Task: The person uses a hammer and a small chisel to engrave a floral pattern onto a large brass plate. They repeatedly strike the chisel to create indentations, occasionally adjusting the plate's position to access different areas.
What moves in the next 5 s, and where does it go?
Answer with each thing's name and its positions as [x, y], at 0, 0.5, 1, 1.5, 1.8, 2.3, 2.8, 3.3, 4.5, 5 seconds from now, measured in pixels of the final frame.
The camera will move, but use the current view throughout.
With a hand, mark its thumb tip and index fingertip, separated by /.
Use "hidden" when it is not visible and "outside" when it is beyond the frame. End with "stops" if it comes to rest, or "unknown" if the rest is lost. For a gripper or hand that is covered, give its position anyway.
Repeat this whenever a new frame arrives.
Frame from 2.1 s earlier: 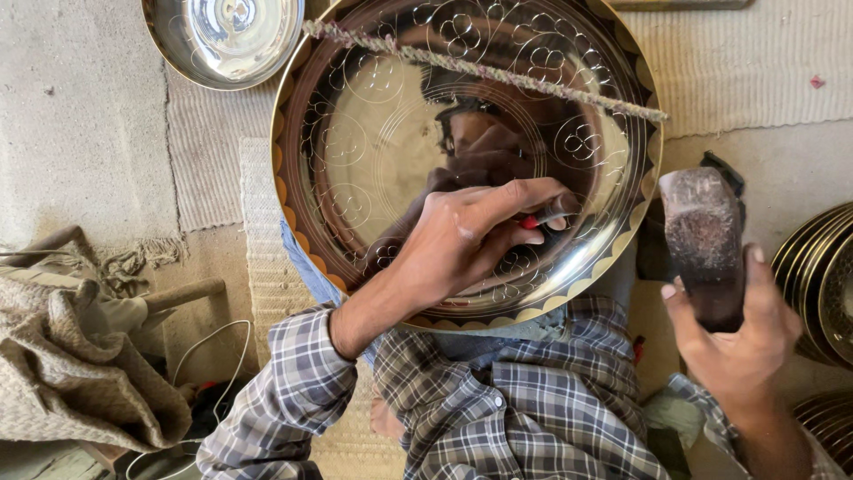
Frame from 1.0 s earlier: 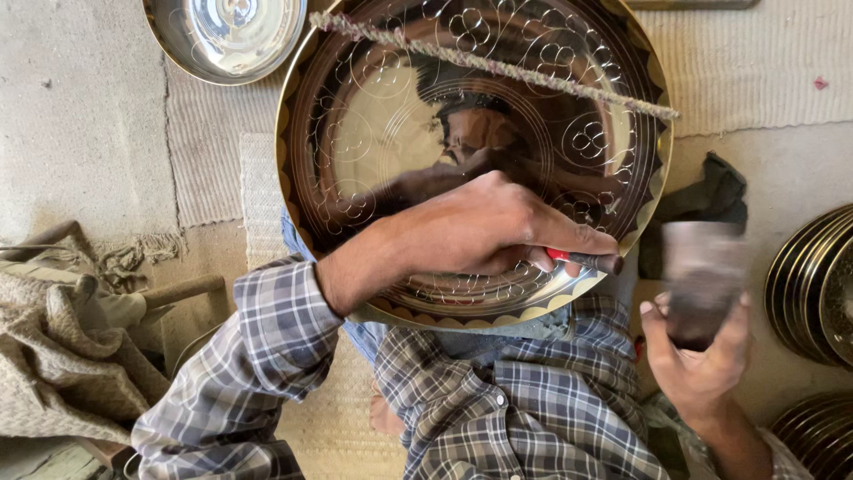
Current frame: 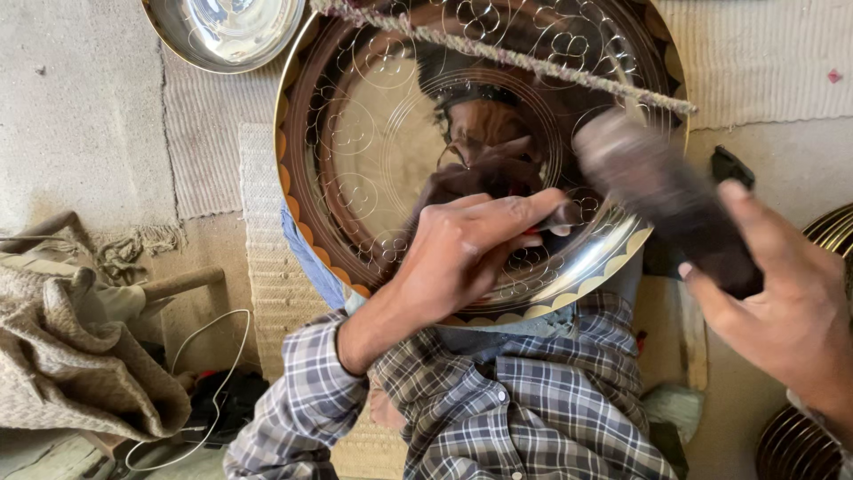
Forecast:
dark wooden mallet: [669, 203] [650, 177] [832, 249] [740, 245] [784, 306] [676, 280] [657, 249] [680, 236] [606, 337] [631, 281]
small chisel with red band: [544, 227] [506, 221] [530, 223] [563, 242] [566, 266] [546, 220] [547, 237] [543, 231] [258, 153] [312, 153]
large engraved brass plate: [481, 136] [481, 136] [481, 136] [481, 136] [481, 136] [481, 136] [481, 136] [481, 136] [495, 161] [517, 187]
left hand: [522, 237]/[565, 191] [508, 231]/[516, 187] [515, 235]/[546, 191] [528, 249]/[590, 221] [528, 254]/[599, 256] [532, 241]/[575, 188] [484, 256]/[575, 216] [506, 238]/[566, 209] [265, 118]/[218, 98] [323, 132]/[294, 100]
right hand: [690, 266]/[729, 186] [725, 243]/[693, 161] [749, 251]/[787, 230] [692, 295]/[731, 254] [687, 323]/[806, 295] [662, 313]/[723, 281] [707, 288]/[730, 256] [685, 294]/[702, 244] [620, 265]/[628, 231] [601, 272]/[626, 249]

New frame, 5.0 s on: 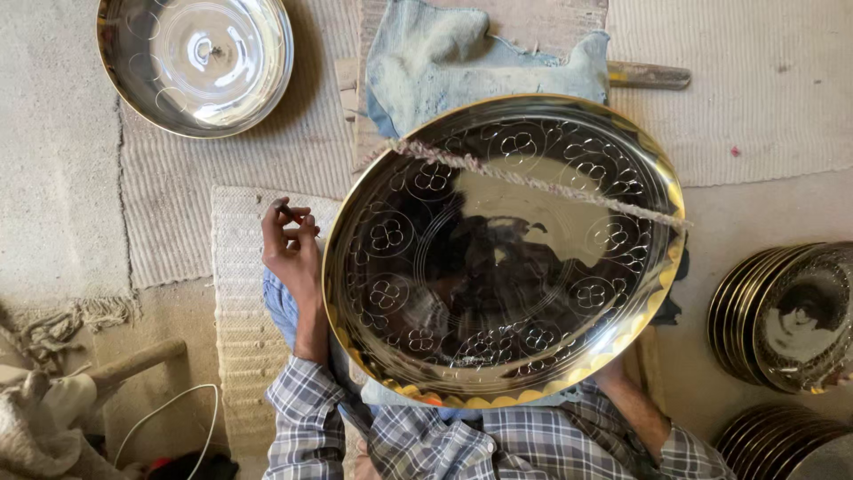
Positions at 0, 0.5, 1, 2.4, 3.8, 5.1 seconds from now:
dark wooden mallet: [596, 324] [617, 266] [661, 249] [779, 322] [672, 233] [642, 215]
small chisel with red band: [293, 215] [260, 248] [292, 346] [536, 280] [535, 293] [505, 289]
large engraved brass plate: [504, 251] [478, 234] [492, 228] stops
left hand: [304, 193]/[275, 164] [278, 223]/[235, 208] [315, 330]/[291, 326] [524, 292]/[550, 254] [511, 306]/[551, 269] [503, 298]/[508, 267]
right hand: [566, 313]/[586, 291] [578, 296]/[612, 240] [605, 298]/[674, 241] [719, 312]/[735, 318] [664, 305]/[687, 240] [694, 270]/[708, 230]

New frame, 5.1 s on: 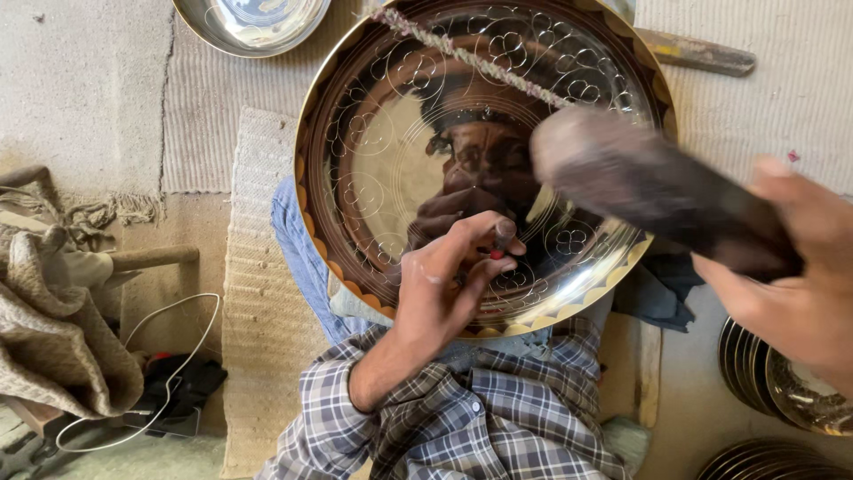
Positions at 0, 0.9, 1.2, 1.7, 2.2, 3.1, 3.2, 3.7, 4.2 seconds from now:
dark wooden mallet: [662, 191] [656, 300] [643, 261] [609, 205] [585, 229] [632, 301] [696, 321] [632, 300] [617, 213]
small chisel with red band: [500, 245] [550, 292] [535, 274] [495, 255] [480, 254] [540, 292] [546, 302] [537, 293] [488, 259]
left hand: [498, 257]/[506, 221] [509, 294]/[559, 284] [513, 288]/[554, 251] [489, 270]/[501, 218] [489, 265]/[485, 220] [512, 296]/[573, 271] [517, 307]/[584, 287] [505, 301]/[566, 275] [487, 277]/[499, 224]
right hand: [711, 262]/[730, 209] [643, 332]/[688, 312] [661, 312]/[685, 249] [673, 268]/[639, 182] [675, 278]/[605, 200] [659, 344]/[677, 293] [641, 350]/[683, 322] [644, 349]/[667, 306] [672, 289]/[640, 207]

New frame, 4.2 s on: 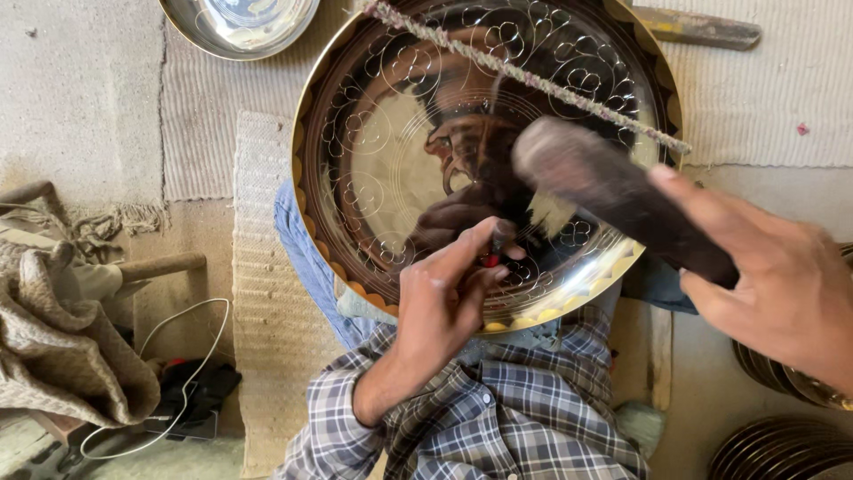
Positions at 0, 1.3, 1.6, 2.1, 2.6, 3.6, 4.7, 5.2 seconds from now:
dark wooden mallet: [622, 197] [651, 243] [650, 288] [674, 370] [738, 274] [611, 237] [712, 260] [748, 281]
small chisel with red band: [493, 252] [531, 264] [546, 282] [549, 323] [531, 273] [491, 258] [541, 278] [542, 292]
left hand: [493, 269]/[503, 216] [504, 281]/[543, 236] [524, 295]/[571, 259] [516, 316]/[586, 316] [521, 298]/[557, 255] [490, 281]/[498, 230] [527, 302]/[560, 253] [522, 302]/[570, 270]
right hand: [682, 272]/[646, 191] [675, 310]/[686, 226] [656, 344]/[686, 286] [629, 360]/[666, 357] [667, 334]/[731, 274] [712, 291]/[636, 213] [684, 337]/[716, 252] [680, 336]/[712, 299]

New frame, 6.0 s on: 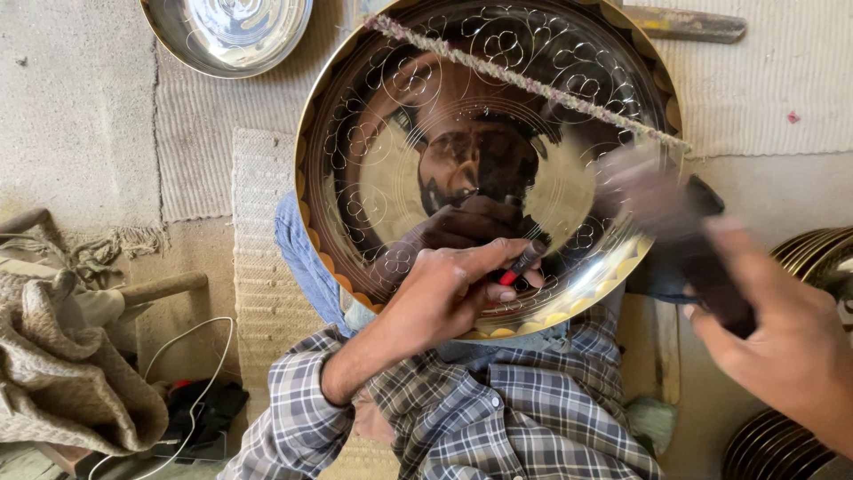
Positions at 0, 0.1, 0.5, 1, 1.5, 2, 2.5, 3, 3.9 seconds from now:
dark wooden mallet: [677, 240] [632, 256] [599, 239] [616, 238] [640, 248] [711, 254] [776, 225] [827, 232] [636, 166]
small chisel with red band: [517, 268] [513, 268] [485, 261] [506, 266] [450, 255] [393, 274] [511, 207] [520, 210] [507, 222]
left hand: [507, 291]/[535, 243] [497, 287]/[530, 240] [494, 282]/[487, 236] [497, 284]/[517, 234] [460, 265]/[462, 226] [408, 275]/[393, 246] [524, 222]/[510, 176] [524, 226]/[516, 182] [516, 226]/[501, 192]
right hand: [686, 309]/[693, 248] [693, 310]/[661, 232] [708, 289]/[625, 220] [690, 284]/[655, 197] [677, 301]/[681, 216] [612, 290]/[636, 281] [667, 293]/[705, 256] [746, 256]/[759, 258] [769, 215]/[686, 160]

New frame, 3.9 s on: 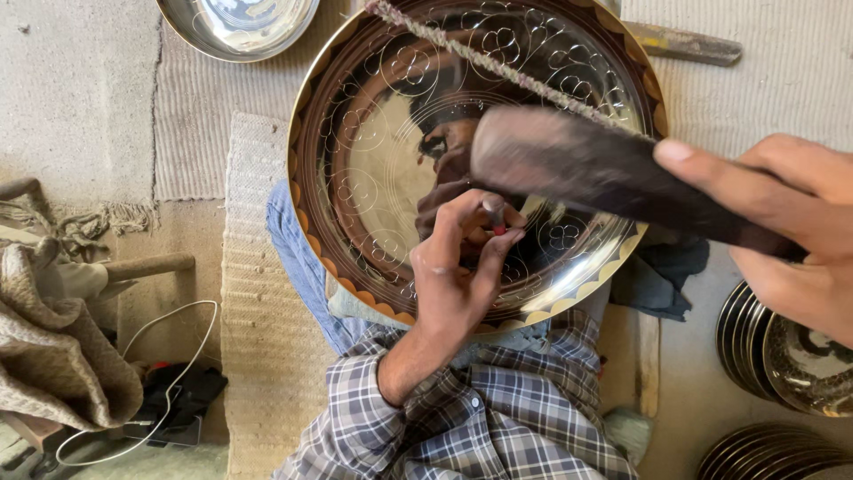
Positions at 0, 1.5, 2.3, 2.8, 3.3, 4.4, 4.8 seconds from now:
dark wooden mallet: [626, 177] [644, 310] [707, 230] [634, 169] [598, 203] [723, 295] [702, 357]
small chisel with red band: [497, 223] [565, 286] [532, 234] [486, 235] [483, 240] [561, 277] [561, 302]
left hand: [506, 228]/[493, 192] [543, 274]/[608, 284] [510, 246]/[549, 202] [493, 236]/[484, 206] [493, 242]/[474, 211] [516, 269]/[594, 252] [527, 287]/[594, 304]
right hand: [752, 234]/[675, 174] [645, 339]/[718, 327] [689, 282]/[707, 224] [734, 220]/[720, 144] [725, 228]/[641, 172] [668, 338]/[724, 285] [643, 345]/[690, 333]

